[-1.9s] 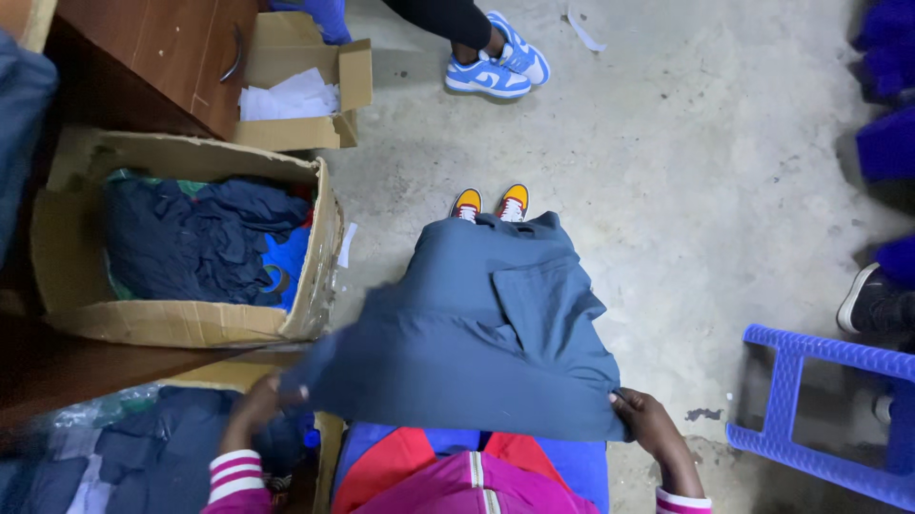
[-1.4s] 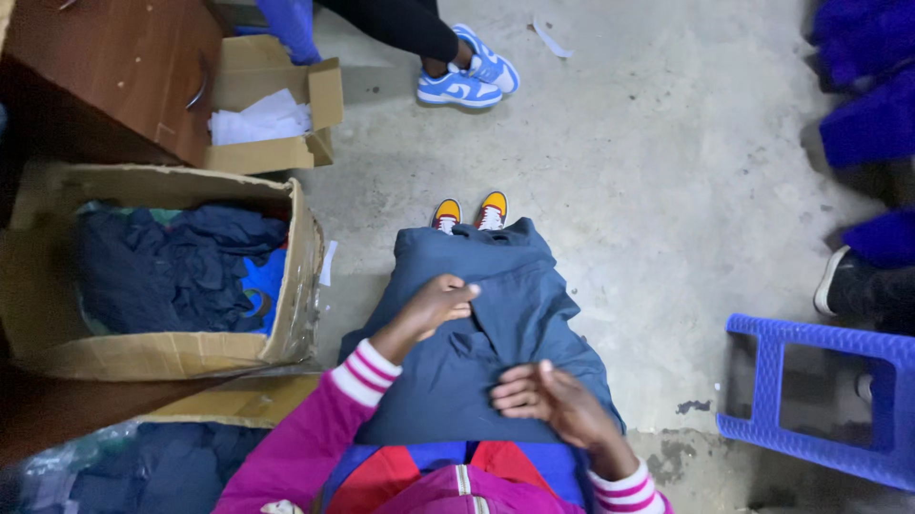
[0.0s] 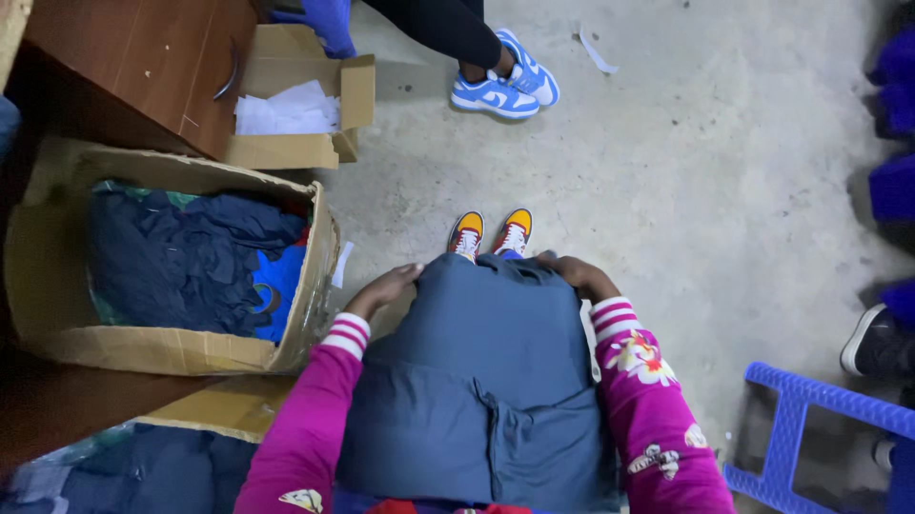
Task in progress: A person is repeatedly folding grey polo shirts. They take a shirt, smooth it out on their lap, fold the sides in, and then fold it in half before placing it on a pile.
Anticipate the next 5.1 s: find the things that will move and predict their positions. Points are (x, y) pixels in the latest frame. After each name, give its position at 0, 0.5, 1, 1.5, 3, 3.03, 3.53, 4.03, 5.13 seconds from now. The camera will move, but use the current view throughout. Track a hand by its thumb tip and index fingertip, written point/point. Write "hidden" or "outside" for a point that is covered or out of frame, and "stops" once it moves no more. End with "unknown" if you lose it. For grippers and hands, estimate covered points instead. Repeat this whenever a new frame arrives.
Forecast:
grey polo shirt with orange logo: (486, 378) (475, 367) (478, 409) (491, 410) (464, 410) (459, 412) (468, 411) (440, 394) (479, 415)
left hand: (434, 261)/(439, 263) (383, 290)/(382, 272) (347, 401)/(358, 386) (490, 383)/(491, 375) (336, 442)/(334, 458) (340, 467)/(337, 480) (358, 478)/(375, 466) (292, 378)/(299, 353) (361, 380)/(362, 360)
right hand: (534, 289)/(534, 280) (624, 227)/(626, 236) (618, 452)/(645, 465) (594, 427)/(586, 422) (536, 389)/(547, 344) (527, 391)/(537, 346) (407, 435)/(407, 384) (409, 433)/(411, 384) (450, 413)/(502, 362)

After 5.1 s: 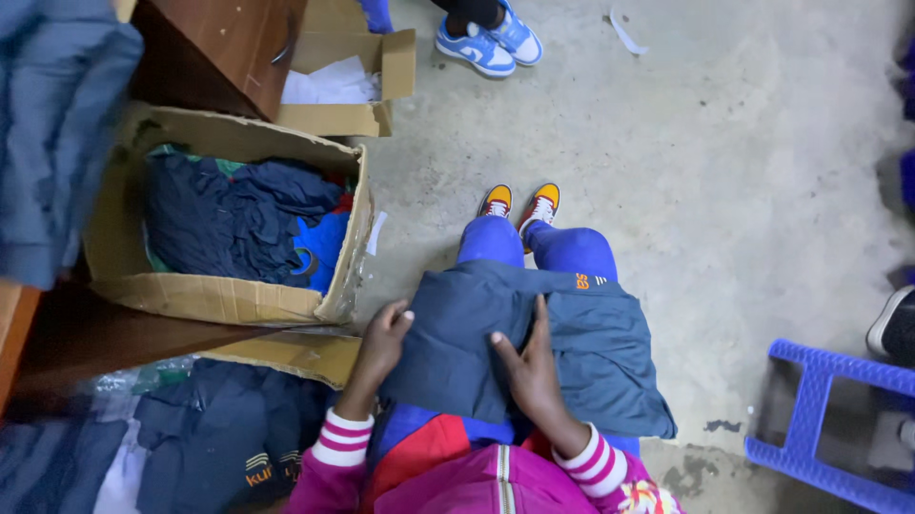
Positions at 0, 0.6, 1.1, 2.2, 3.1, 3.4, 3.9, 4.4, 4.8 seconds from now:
grey polo shirt with orange logo: (522, 347) (524, 349) (521, 340) (587, 365) (541, 293) (544, 291) stops
left hand: (411, 315)/(410, 300) (417, 311)/(419, 295) (387, 317)/(375, 252) (624, 318)/(603, 293) (445, 331)/(457, 330) (501, 345)/(490, 316) (493, 292)/(478, 308) (518, 371)/(518, 369) (506, 369)/(508, 372)
right hand: (498, 338)/(546, 296) (501, 326)/(538, 281) (442, 371)/(468, 307) (648, 417)/(639, 413) (604, 373)/(600, 364) (575, 377)/(590, 354) (580, 327)/(589, 345) (588, 320)/(584, 323) (587, 350)/(574, 339)

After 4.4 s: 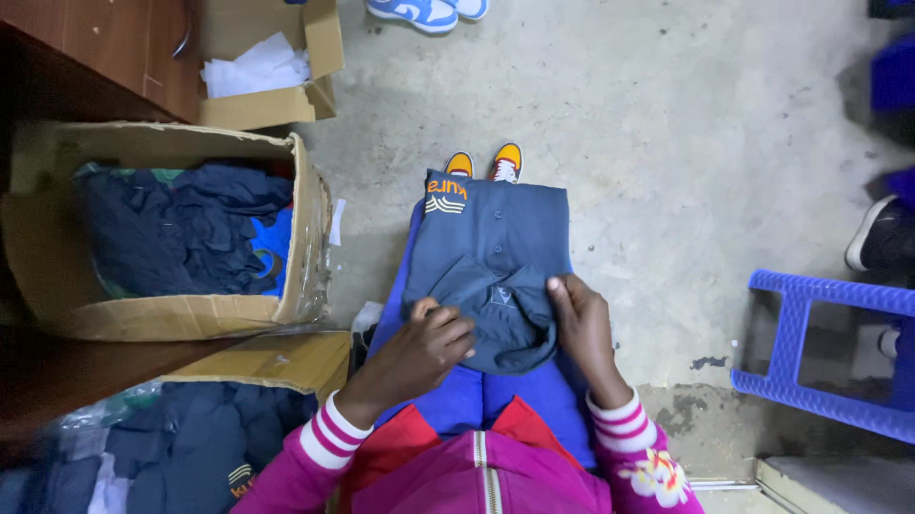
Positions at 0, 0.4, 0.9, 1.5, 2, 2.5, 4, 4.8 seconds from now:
grey polo shirt with orange logo: (492, 268) (489, 265) (495, 262) (494, 254) (499, 254) (501, 253) (529, 255) (509, 255)
left hand: (471, 358)/(471, 356) (459, 359)/(461, 361) (429, 334)/(429, 330) (436, 322)/(452, 294) (448, 321)/(437, 286) (421, 301)/(430, 282) (482, 248)/(455, 208) (433, 249)/(467, 249)
right hand: (545, 292)/(543, 294) (540, 328)/(526, 317) (572, 346)/(571, 345) (542, 343)/(560, 333) (451, 332)/(468, 335) (465, 346)/(468, 331) (548, 269)/(556, 270) (550, 271)/(555, 267)

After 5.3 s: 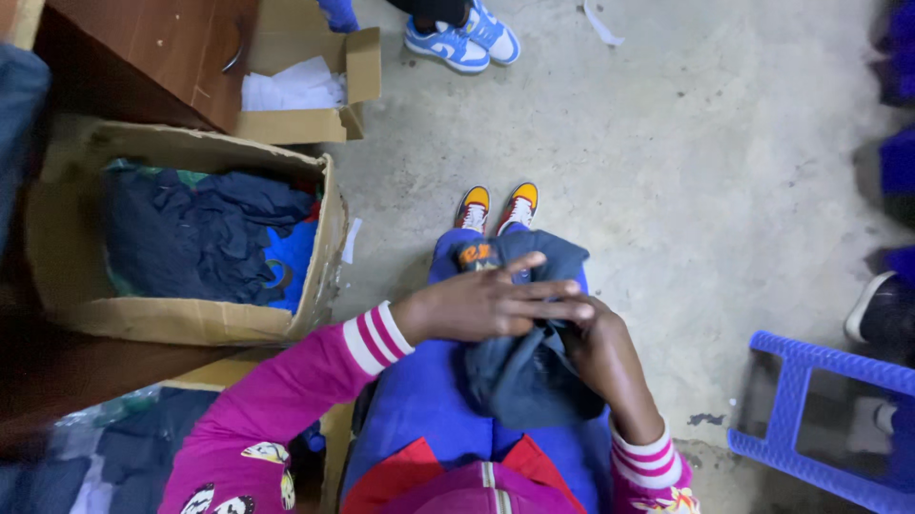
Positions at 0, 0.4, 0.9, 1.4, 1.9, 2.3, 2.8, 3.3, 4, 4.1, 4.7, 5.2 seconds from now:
grey polo shirt with orange logo: (526, 331) (448, 363) (176, 498) (191, 487) (197, 481) (185, 467) stops
grey polo shirt with orange logo: (229, 240) (229, 240) (229, 240) (229, 240) (229, 240) (229, 240) (224, 247) (364, 329) (476, 343) (476, 357) (484, 230) (531, 305)
left hand: (532, 326)/(527, 333) (415, 381)/(415, 373) (185, 513)/(179, 492) (144, 493)/(159, 497) (174, 457)/(172, 463) (274, 256)/(236, 240) (232, 260)/(237, 264) (437, 388)/(457, 399) (451, 344)/(471, 332) (462, 356)/(470, 331) (448, 261)/(446, 218) (364, 312)/(354, 290)
right hand: (561, 340)/(545, 318) (536, 361)/(521, 351) (524, 310)/(517, 303) (523, 317)/(516, 309) (503, 318)/(506, 310) (499, 316)/(512, 320) (494, 325)/(509, 325) (467, 304)/(446, 328) (574, 508)/(544, 489) (577, 426)/(531, 426) (579, 334)/(581, 271) (548, 422)/(551, 392)

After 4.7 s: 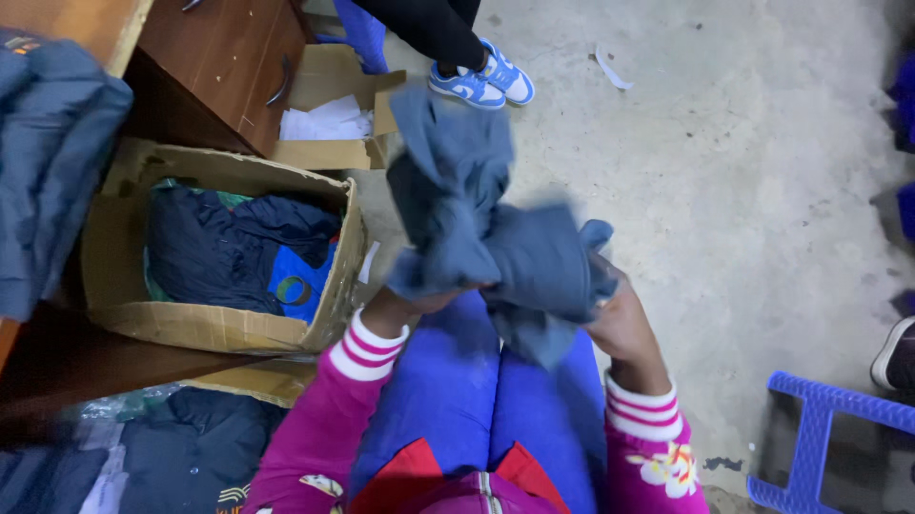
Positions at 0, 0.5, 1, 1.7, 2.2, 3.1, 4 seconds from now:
grey polo shirt with orange logo: (486, 236) (530, 307) (537, 312) (521, 326) (522, 325) (529, 309) (528, 309)
left hand: (450, 260)/(450, 221) (372, 309)/(364, 288) (511, 344)/(506, 341) (487, 366)/(489, 358) (515, 377)/(513, 376) (536, 353)/(538, 346) (515, 339)/(513, 335)
right hand: (570, 329)/(574, 271) (540, 417)/(546, 391) (618, 360)/(625, 334) (550, 392)/(543, 387) (530, 390)/(525, 390) (540, 363)/(549, 347) (530, 378)/(530, 373)

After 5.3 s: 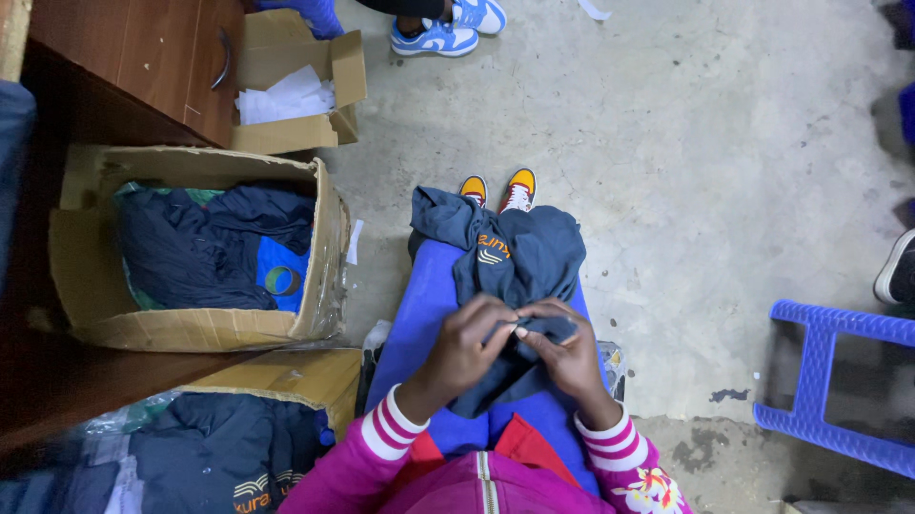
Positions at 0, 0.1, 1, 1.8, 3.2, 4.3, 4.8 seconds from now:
grey polo shirt with orange logo: (512, 286) (513, 286) (516, 289) (514, 294) (509, 231) (489, 269) (504, 260)
left hand: (516, 331)/(521, 327) (512, 328)/(516, 320) (475, 303)/(474, 307) (526, 305)/(531, 305) (440, 260)/(439, 239) (464, 295)/(445, 277) (523, 357)/(528, 355)
right hand: (519, 339)/(521, 323) (517, 342)/(521, 327) (583, 343)/(581, 337) (570, 306)/(551, 319) (614, 200)/(606, 190) (553, 296)/(558, 287) (535, 300)/(529, 305)

